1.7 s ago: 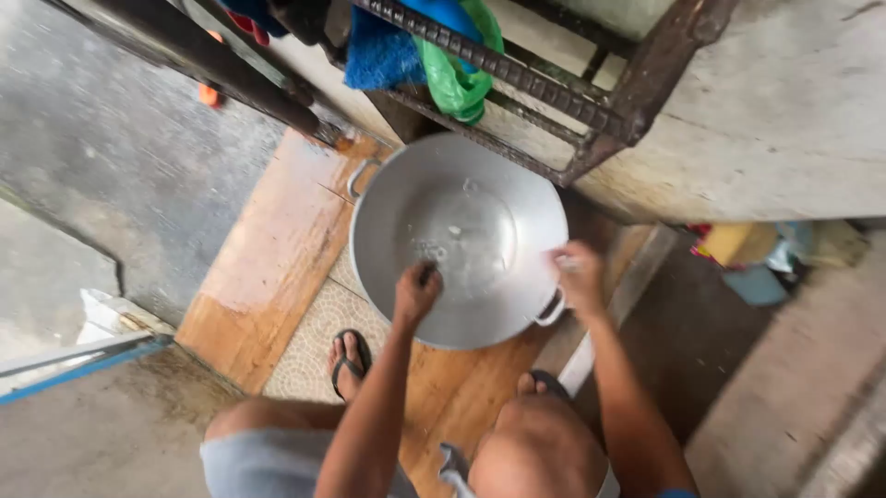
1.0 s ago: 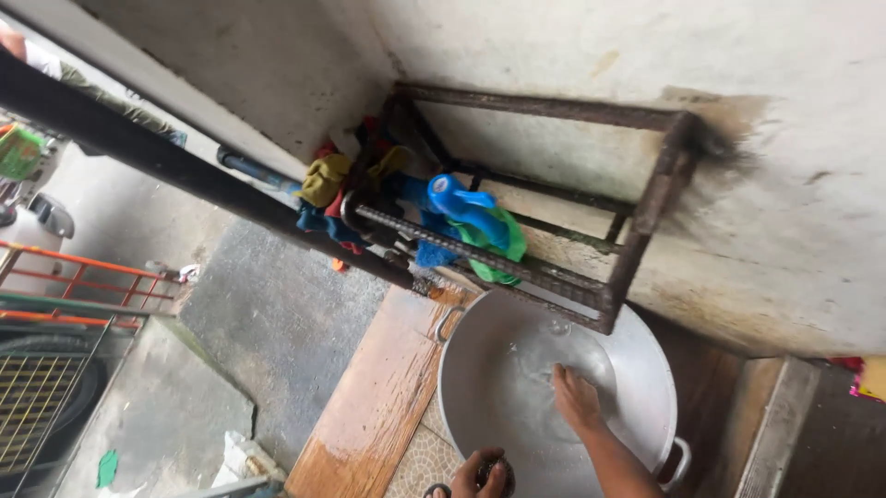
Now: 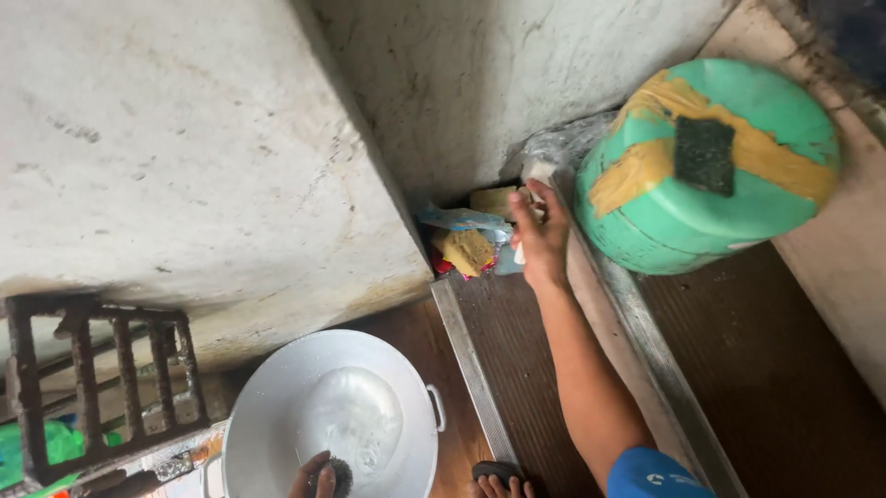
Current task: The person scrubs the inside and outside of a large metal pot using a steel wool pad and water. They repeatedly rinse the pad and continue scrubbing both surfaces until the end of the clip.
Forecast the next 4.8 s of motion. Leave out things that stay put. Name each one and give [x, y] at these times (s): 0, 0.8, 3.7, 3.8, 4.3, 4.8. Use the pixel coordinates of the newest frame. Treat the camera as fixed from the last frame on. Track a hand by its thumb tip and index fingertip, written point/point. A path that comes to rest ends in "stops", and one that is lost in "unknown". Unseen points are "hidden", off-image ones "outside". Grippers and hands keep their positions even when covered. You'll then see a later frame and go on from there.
steel wool pad: [334, 477] [346, 443] [320, 453] [323, 453] [330, 452] [336, 451]
left hand: [326, 469]/[331, 457] [335, 451]/[324, 435] outside outside outside outside
right hand: [515, 195]/[526, 182] [334, 441]/[345, 444] [346, 441]/[346, 437] [344, 441]/[353, 443] [334, 460]/[343, 455] [335, 430]/[354, 429]

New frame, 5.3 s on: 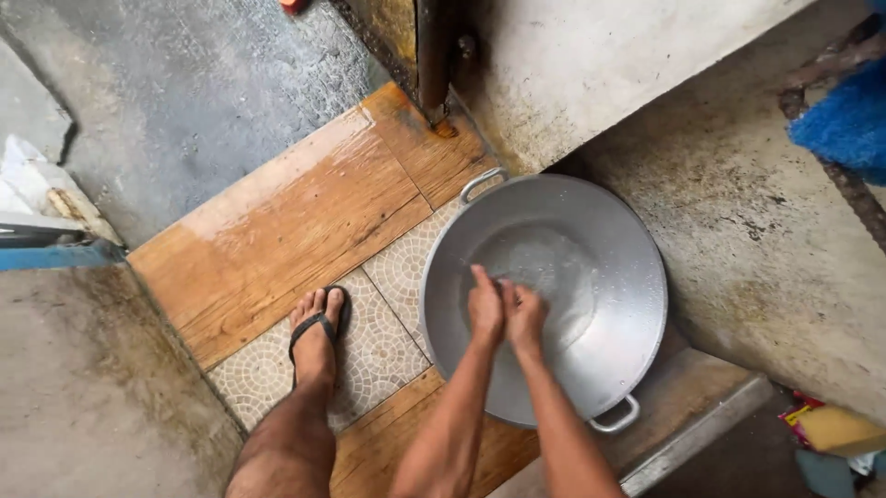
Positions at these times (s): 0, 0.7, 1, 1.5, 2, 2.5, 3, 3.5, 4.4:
steel wool pad: [500, 289] [503, 289] [507, 291] [548, 295] [491, 286] [505, 281] [521, 282] [534, 289] [506, 300]
white ridged soap bar: hidden hidden [503, 279] [477, 296] [488, 276] [498, 287] [507, 290] [482, 298] [493, 280]
left hand: [478, 262]/[506, 295] [473, 267]/[508, 289] [475, 258]/[510, 281] [475, 286]/[472, 281] [469, 264]/[495, 269] [475, 265]/[511, 269] [480, 269]/[516, 277] [453, 274]/[487, 278] [463, 257]/[499, 267]
right hand: [506, 282]/[507, 302] [507, 279]/[508, 300] [509, 284]/[507, 301] [550, 294]/[555, 293] [496, 285]/[495, 298] [511, 264]/[508, 281] [527, 260]/[527, 281] [528, 282]/[533, 279] [498, 299]/[500, 288]

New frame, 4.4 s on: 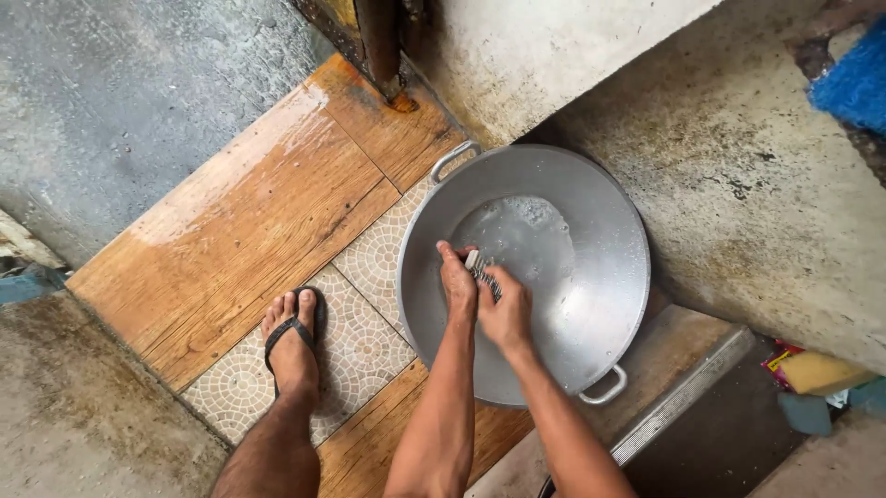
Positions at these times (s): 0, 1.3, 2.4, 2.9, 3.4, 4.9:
steel wool pad: [489, 282] [494, 289] [484, 286] [490, 260] [488, 295] [546, 304]
white ridged soap bar: [473, 263] [482, 275] [478, 273] [477, 273] [478, 276] [506, 273]
left hand: [439, 243]/[478, 248] [451, 250]/[482, 264] [451, 253]/[483, 262] [448, 247]/[482, 259] [451, 252]/[482, 261] [509, 242]/[494, 245]
right hand: [481, 282]/[481, 270] [487, 287]/[487, 278] [479, 284]/[482, 275] [496, 262]/[493, 251] [483, 294]/[485, 284] [537, 267]/[533, 298]

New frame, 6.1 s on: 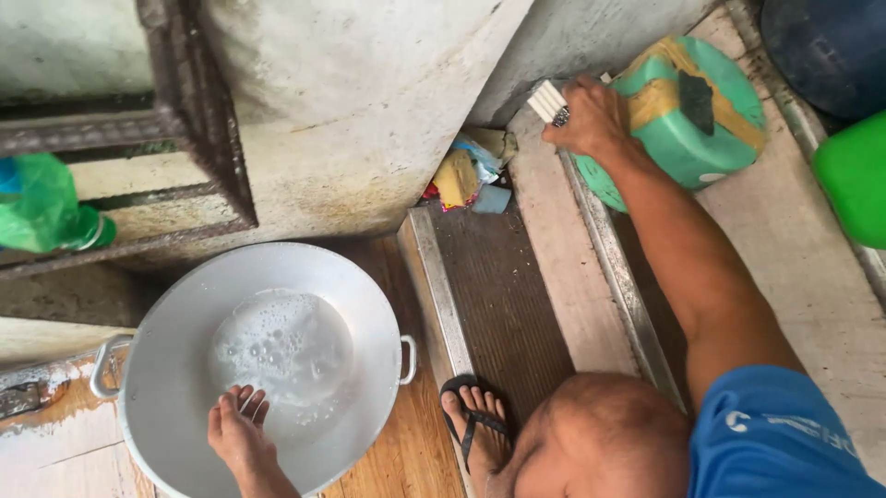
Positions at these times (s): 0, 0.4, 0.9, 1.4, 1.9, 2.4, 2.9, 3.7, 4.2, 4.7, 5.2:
large two-handled metal pot: [260, 373] [260, 373] [260, 373] [260, 373] [266, 357] [270, 377] [293, 353] [286, 356] [286, 353] [268, 359] [261, 353]
steel wool pad: [561, 116] [505, 177] [437, 253] [370, 326] [321, 378] [272, 346] [217, 382] [211, 412] [141, 366] [162, 438] [305, 483]
white ridged soap bar: [545, 101] [553, 143] [567, 90] hidden hidden hidden hidden hidden hidden hidden hidden
left hand: [226, 396]/[239, 389] [237, 391]/[249, 383] [245, 390]/[257, 386] [144, 473]/[127, 481] [109, 376]/[89, 369] [119, 455]/[147, 462] [158, 452]/[184, 454] [152, 475]/[196, 465] [164, 478]/[209, 471] [142, 482]/[181, 483] [135, 456]/[170, 471]
right hand: [548, 133]/[570, 112] [546, 172]/[578, 163] [574, 117]/[591, 92] [379, 335]/[358, 332] [323, 393]/[316, 380] [279, 364]/[269, 345] [227, 413]/[211, 380] [211, 415]/[214, 412] [143, 368]/[134, 371] [151, 444]/[158, 441] [310, 482]/[309, 490]

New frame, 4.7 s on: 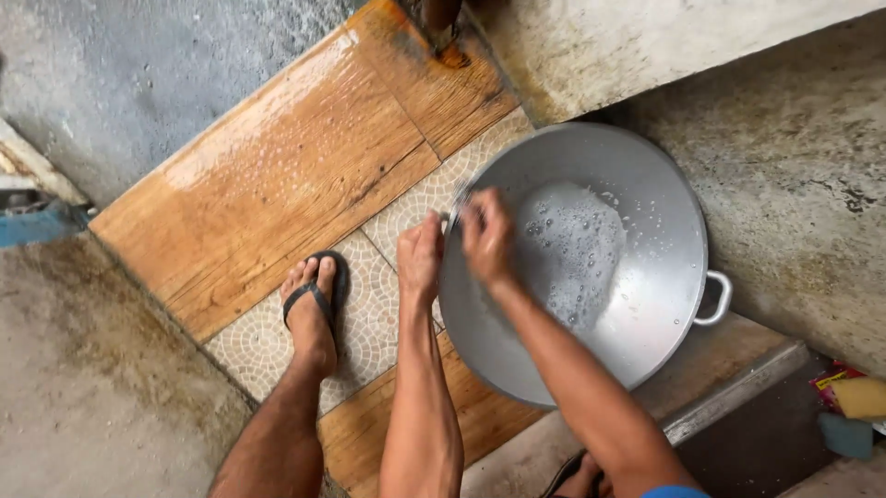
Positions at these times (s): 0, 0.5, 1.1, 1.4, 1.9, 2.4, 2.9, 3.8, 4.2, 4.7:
steel wool pad: [473, 210] [468, 355] [582, 334] [484, 326] [537, 330] [600, 323] [634, 300] [578, 223] [537, 233] [561, 241]
left hand: [430, 215]/[443, 252] [449, 194]/[447, 234] [445, 219]/[452, 255] [449, 237]/[453, 275] [445, 239]/[450, 277] [453, 245]/[458, 283] [451, 235]/[455, 273] [438, 256]/[446, 292] [443, 256]/[451, 293] [436, 264]/[447, 297]
right hand: [467, 205]/[467, 207] [470, 360]/[464, 363] [539, 351]/[536, 348] [500, 327]/[497, 310] [538, 332]/[528, 330] [573, 340]/[573, 325] [606, 317]/[602, 314] [567, 221]/[589, 207] [525, 252]/[531, 247] [552, 243]/[552, 241]

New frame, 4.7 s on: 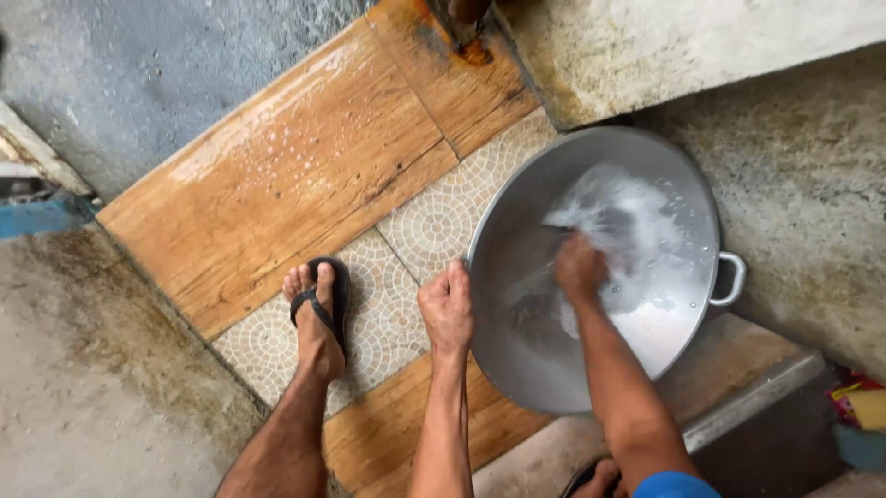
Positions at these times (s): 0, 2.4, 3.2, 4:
steel wool pad: [574, 242] [622, 215] [548, 223] [657, 155]
left hand: [460, 262]/[469, 295] [444, 266]/[457, 300] [460, 265]/[467, 304] [473, 243]/[478, 284]
right hand: [566, 243]/[566, 241] [590, 232]/[603, 213] [576, 223]/[562, 216] [656, 183]/[642, 173]

